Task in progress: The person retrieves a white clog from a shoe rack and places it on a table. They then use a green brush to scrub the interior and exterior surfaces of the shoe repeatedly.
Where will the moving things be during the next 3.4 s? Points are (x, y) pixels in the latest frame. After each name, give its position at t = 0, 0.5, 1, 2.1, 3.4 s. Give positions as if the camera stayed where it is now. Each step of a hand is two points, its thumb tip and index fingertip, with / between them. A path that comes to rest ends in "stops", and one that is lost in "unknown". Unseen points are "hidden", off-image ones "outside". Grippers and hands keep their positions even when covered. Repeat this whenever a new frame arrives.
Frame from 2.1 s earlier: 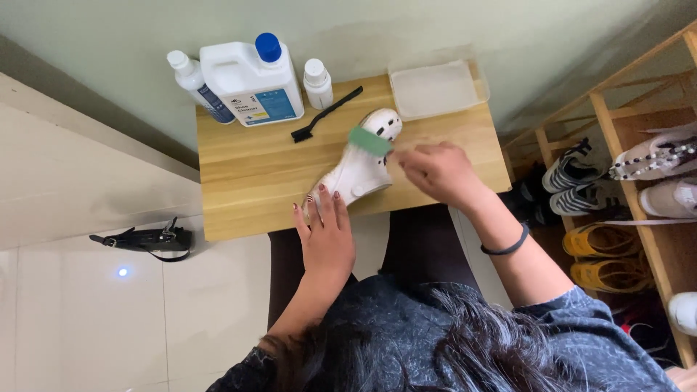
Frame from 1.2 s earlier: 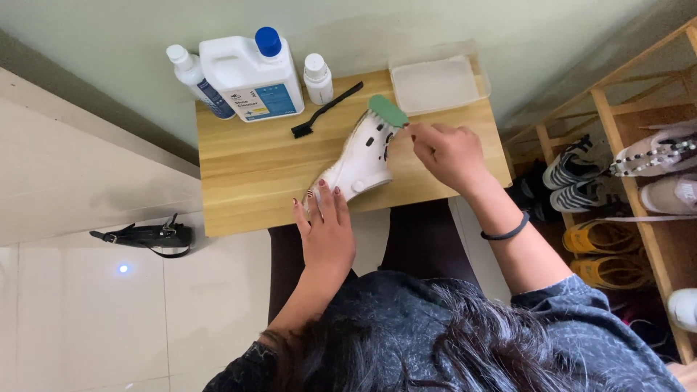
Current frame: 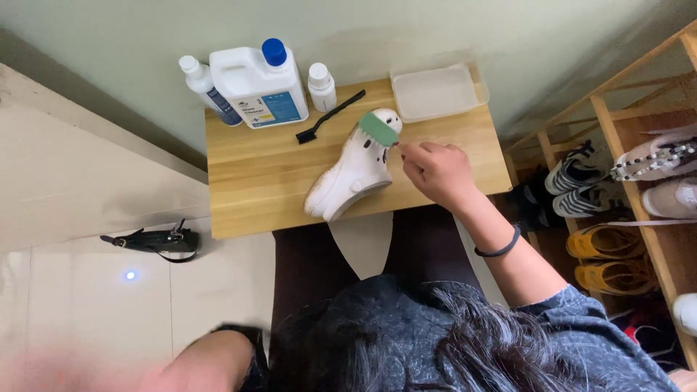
green scrub brush: (384, 134) (387, 132) (387, 135) (396, 121) (372, 144)
left hand: (284, 209)/(301, 183) (310, 209)/(326, 169) (346, 233)/(363, 179) (367, 222)/(366, 184) (372, 230)/(371, 187)

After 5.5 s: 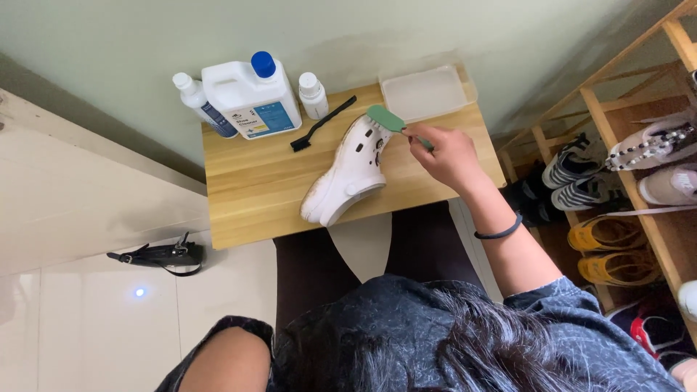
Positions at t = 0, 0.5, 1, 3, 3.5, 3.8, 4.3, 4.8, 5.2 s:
right hand: (415, 143)/(407, 137) (410, 132)/(404, 126) (410, 136)/(399, 129) (402, 146)/(395, 138) (406, 142)/(396, 134) (404, 142)/(394, 134) (405, 145)/(399, 139) (409, 148)/(406, 139) (404, 153)/(401, 145)

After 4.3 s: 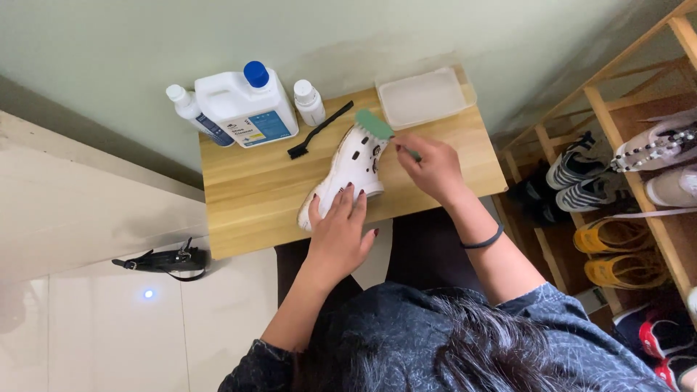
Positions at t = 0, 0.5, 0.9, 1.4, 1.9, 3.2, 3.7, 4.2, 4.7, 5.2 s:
green scrub brush: (381, 130) (391, 121) (380, 137) (389, 132) (364, 156) (388, 141) (395, 137) (399, 139) (389, 146) (388, 149)
right hand: (400, 150)/(394, 144) (405, 151)/(402, 142) (400, 157)/(397, 149) (403, 158)/(400, 146) (389, 171)/(389, 166) (403, 168)/(405, 169) (406, 164)/(405, 158) (410, 165)/(406, 158) (403, 170)/(399, 163) (401, 172)/(399, 166)

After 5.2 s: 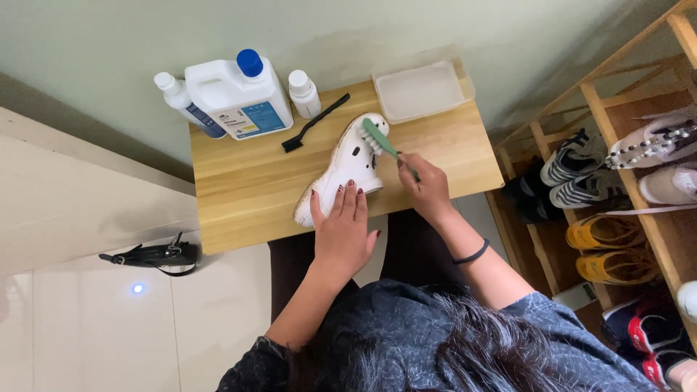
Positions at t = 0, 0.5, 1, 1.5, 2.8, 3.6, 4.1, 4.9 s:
green scrub brush: (384, 143) (399, 131) (384, 142) (396, 129) (378, 161) (395, 152) (393, 153) (400, 140)
right hand: (397, 166)/(395, 160) (410, 158)/(407, 153) (403, 163)/(398, 159) (412, 158)/(406, 153) (395, 180)/(401, 187) (409, 172)/(411, 177) (404, 175)/(407, 182) (413, 167)/(408, 163)

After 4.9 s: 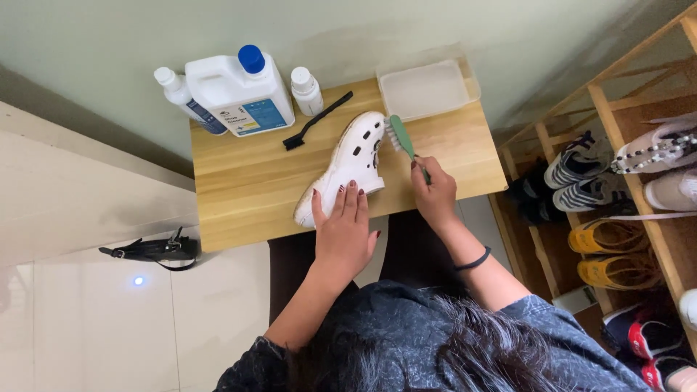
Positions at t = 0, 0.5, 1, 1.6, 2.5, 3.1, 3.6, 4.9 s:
green scrub brush: (403, 139) (399, 144) (392, 146) (389, 139) (379, 126) (378, 130) (391, 119) (378, 132)
right hand: (416, 168)/(411, 163) (412, 171)/(408, 168) (412, 174)/(407, 171) (402, 163)/(400, 158) (399, 147)/(394, 139) (401, 146)/(395, 142) (412, 138)/(406, 137) (409, 143)/(403, 141)

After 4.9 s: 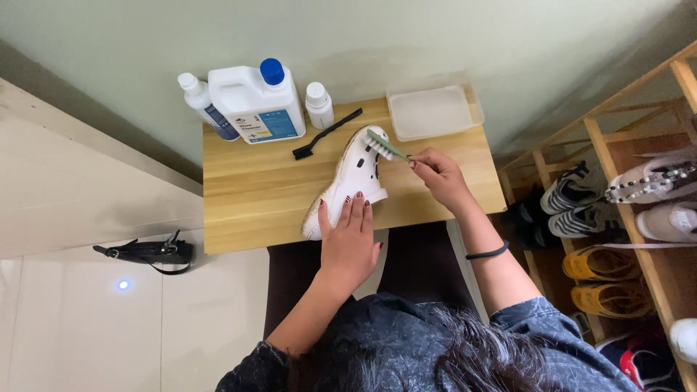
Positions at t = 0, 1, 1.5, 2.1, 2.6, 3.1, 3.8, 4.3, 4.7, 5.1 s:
white clog: (352, 182) (350, 180) (352, 180) (346, 175) (337, 185) stops
left hand: (377, 242)/(366, 204) (376, 242)/(365, 203) (377, 242)/(367, 204) (348, 208)/(356, 198) (330, 210)/(343, 199) (332, 213)/(345, 202) stops
right hand: (416, 160)/(410, 157) (410, 163)/(404, 161) (412, 162)/(406, 158) (409, 160)/(405, 156) (404, 173)/(398, 169) (417, 152)/(410, 149) (412, 154)/(408, 153) (413, 162)/(407, 159) (405, 175)/(401, 173) (401, 185)/(398, 183)

